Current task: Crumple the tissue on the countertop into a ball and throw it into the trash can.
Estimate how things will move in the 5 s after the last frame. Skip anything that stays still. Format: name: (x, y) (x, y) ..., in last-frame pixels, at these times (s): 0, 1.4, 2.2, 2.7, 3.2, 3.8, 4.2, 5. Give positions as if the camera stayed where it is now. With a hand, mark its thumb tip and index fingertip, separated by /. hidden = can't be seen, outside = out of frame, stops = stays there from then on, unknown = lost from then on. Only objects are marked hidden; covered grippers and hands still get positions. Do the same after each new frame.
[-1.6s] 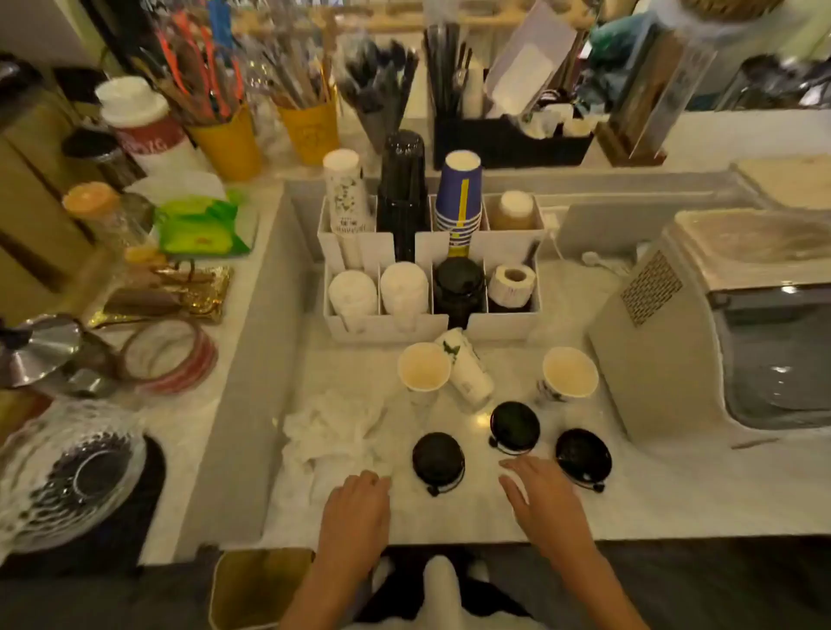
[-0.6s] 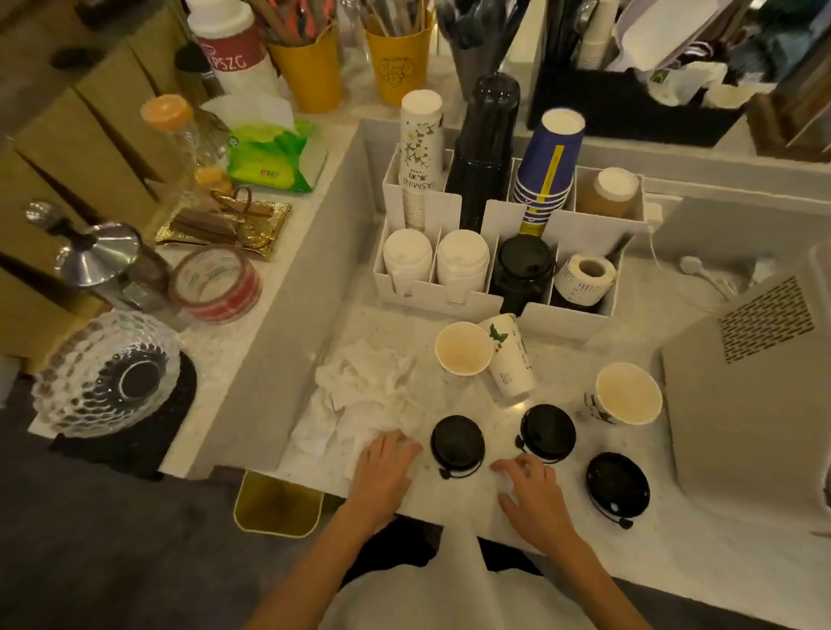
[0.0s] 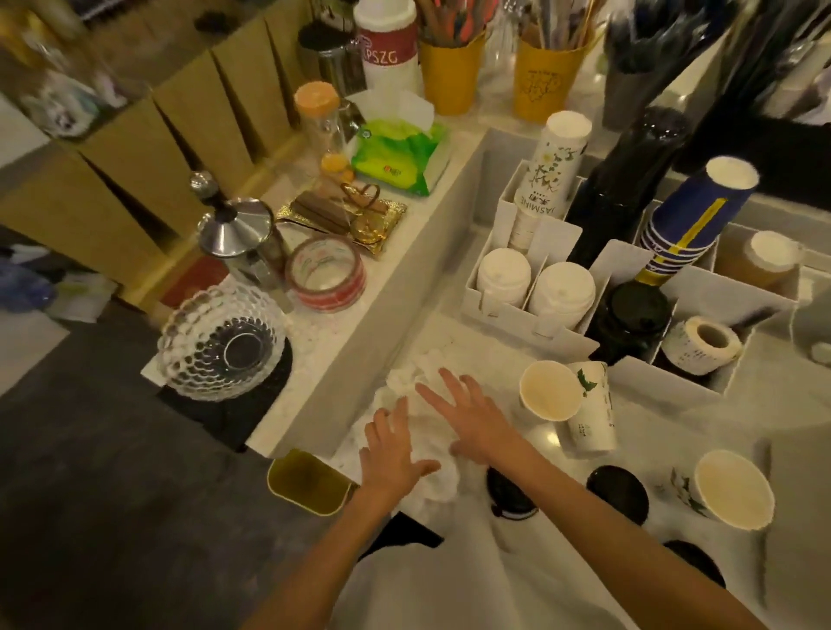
white tissue: (413, 422) (425, 439) (283, 559) (207, 503) (303, 469) (323, 467) stops
left hand: (442, 460)/(401, 398) (414, 458)/(420, 421) (254, 581)/(266, 554) (160, 517)/(169, 486) (277, 467)/(286, 463) (307, 481)/(315, 468) (228, 478)/(235, 477) (307, 564)/(315, 565)
right hand: (447, 448)/(424, 383) (409, 453)/(418, 425) (236, 624)/(255, 568) (184, 509)/(191, 487) (287, 473)/(290, 460) (320, 491)/(331, 472) (268, 468)/(273, 475) outside

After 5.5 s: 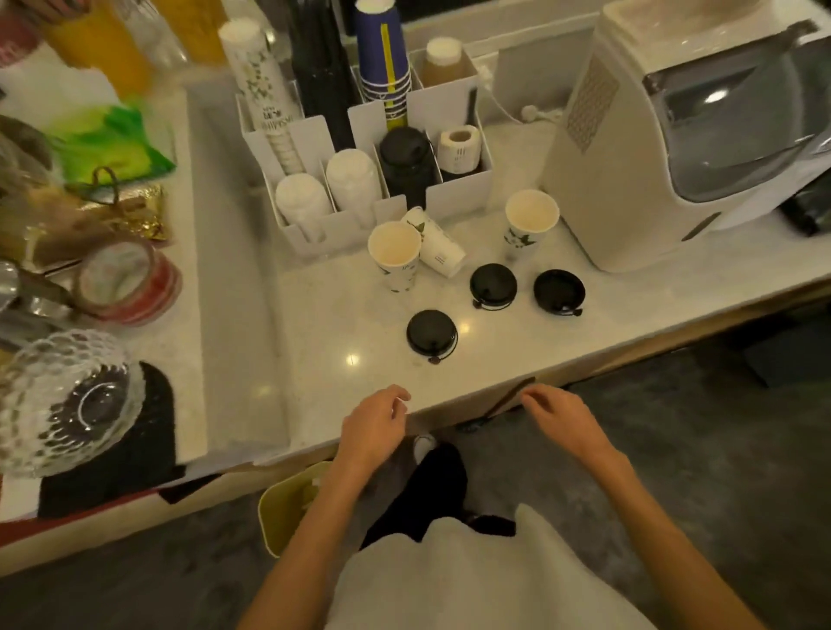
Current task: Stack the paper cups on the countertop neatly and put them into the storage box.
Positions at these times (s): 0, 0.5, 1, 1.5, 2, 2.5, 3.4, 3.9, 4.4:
white paper cup with leaf print: (396, 255) (396, 255) (394, 238) (390, 262) (385, 266) (385, 268) hidden hidden hidden
white paper cup with leaf print: (436, 244) (436, 244) (436, 244) (436, 244) (431, 247) (451, 223) (399, 283) (410, 277) (411, 275)
white paper cup with leaf print: (528, 222) (528, 222) (528, 222) (528, 222) (528, 222) (528, 222) (528, 222) (520, 226) (480, 189)
left hand: (400, 401)/(409, 394) (386, 371)/(377, 343) (422, 244)/(377, 200) (372, 303)/(331, 269) (405, 280)/(374, 244) (403, 282)/(372, 249) (414, 284)/(387, 267) (421, 284)/(387, 260) (421, 283)/(390, 259)
right hand: (522, 399)/(517, 397) (477, 360)/(475, 332) (410, 246)/(403, 219) (393, 270)/(370, 231) (425, 260)/(437, 218) (442, 229)/(454, 172) (384, 271)/(384, 217) (511, 239)/(506, 199) (473, 210)/(479, 214)

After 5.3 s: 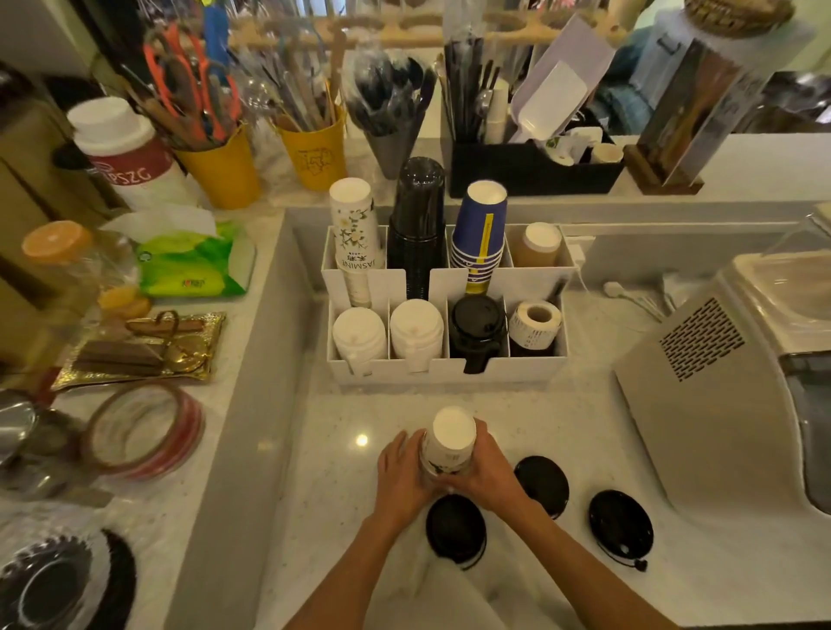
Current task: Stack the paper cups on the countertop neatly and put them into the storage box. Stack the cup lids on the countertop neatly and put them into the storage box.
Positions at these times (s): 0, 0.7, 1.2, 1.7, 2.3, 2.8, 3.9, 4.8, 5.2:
white paper cup with leaf print: (449, 442) (404, 336) (330, 130) (349, 201) (350, 195) (345, 194) (352, 197) stops
black cup lid: (456, 530) hidden hidden hidden hidden hidden (507, 511) (513, 477) (524, 475)
black cup lid: (541, 485) (541, 485) (541, 485) (541, 485) (541, 485) (541, 485) (541, 485) (546, 470) (546, 463)
left hand: (461, 479)/(425, 430) (423, 390)/(384, 330) (350, 197)/(334, 149) (365, 254)/(345, 234) (363, 235)/(334, 213) (364, 236)/(338, 200) (488, 489)/(524, 504) (517, 439)/(541, 445) (522, 419)/(554, 437)
right hand: (423, 478)/(455, 420) (399, 391)/(418, 323) (324, 188)/(348, 131) (343, 178)/(326, 154) (324, 206)/(366, 158) (337, 216)/(377, 161) (501, 542)/(519, 487) (554, 504)/(537, 430) (550, 500)/(530, 425)

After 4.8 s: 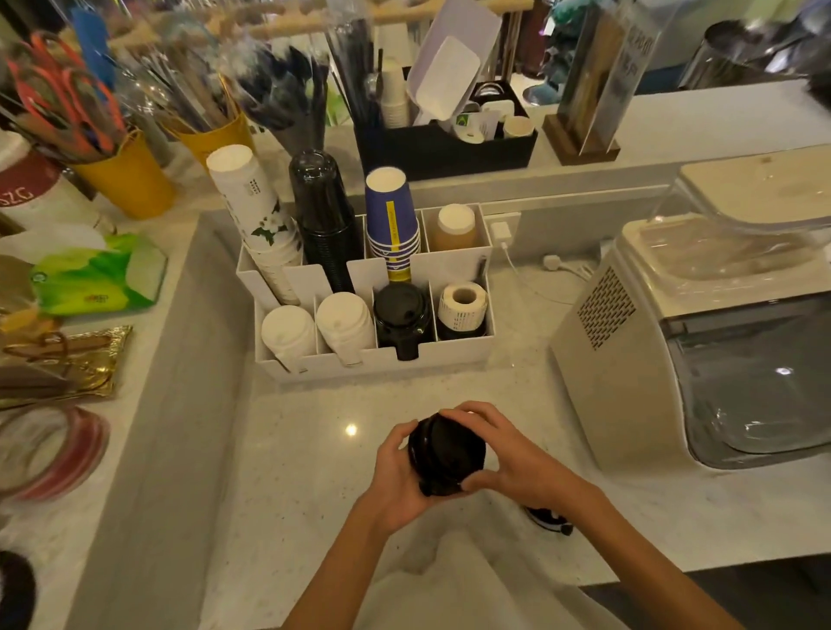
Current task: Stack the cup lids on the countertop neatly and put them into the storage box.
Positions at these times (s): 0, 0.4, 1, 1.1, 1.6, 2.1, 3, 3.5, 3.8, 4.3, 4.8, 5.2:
black cup lid: (449, 451) (452, 444) (476, 469) (479, 467) (467, 464) hidden hidden hidden hidden hidden hidden hidden
black cup lid: (548, 518) (548, 518) (548, 518) (548, 518) (548, 468) (478, 453) (460, 442) (459, 436) (457, 415) (384, 277) stops
left hand: (429, 423)/(459, 425) (431, 403)/(469, 416) (472, 438)/(481, 437) (472, 450)/(476, 446) (456, 441)/(467, 428) (437, 403)/(470, 416) (443, 405)/(448, 391) (442, 407)/(433, 382) (431, 404)/(422, 388) (391, 302)/(370, 291) (391, 311)/(370, 307) (386, 310)/(375, 308)
right hand: (461, 483)/(444, 412) (458, 478)/(436, 409) (483, 495)/(467, 428) (507, 481)/(514, 419) (513, 496)/(542, 432) (463, 496)/(470, 410) (467, 457)/(460, 398) (473, 412)/(465, 388) (471, 401)/(469, 378) (420, 285)/(413, 271) (416, 284)/(412, 274) (417, 288)/(418, 277)

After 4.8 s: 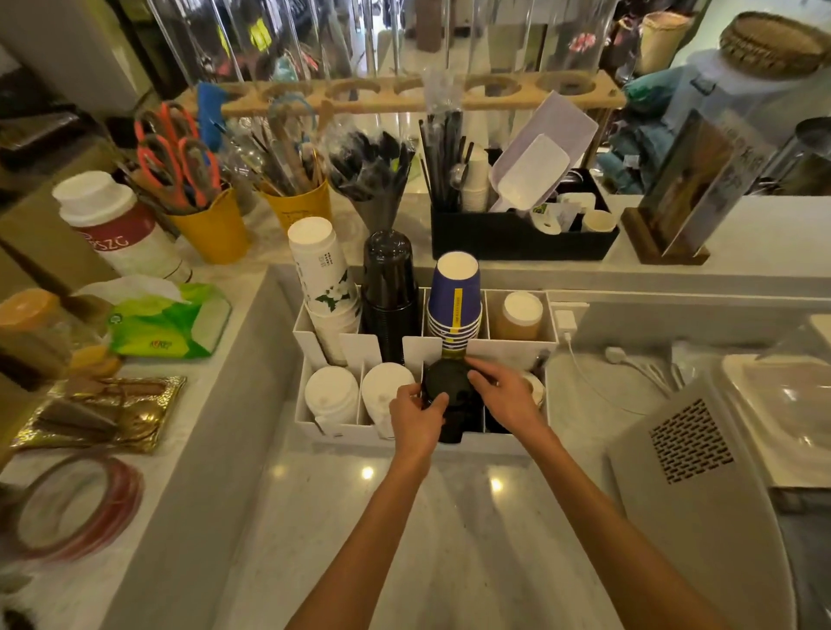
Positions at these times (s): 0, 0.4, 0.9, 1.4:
left hand: (440, 394)/(419, 384) (435, 392)/(423, 385) (459, 418)/(438, 369) (452, 409)/(438, 368)
right hand: (472, 373)/(468, 359) (472, 376)/(473, 362) (469, 391)/(472, 364) (470, 381)/(468, 362)

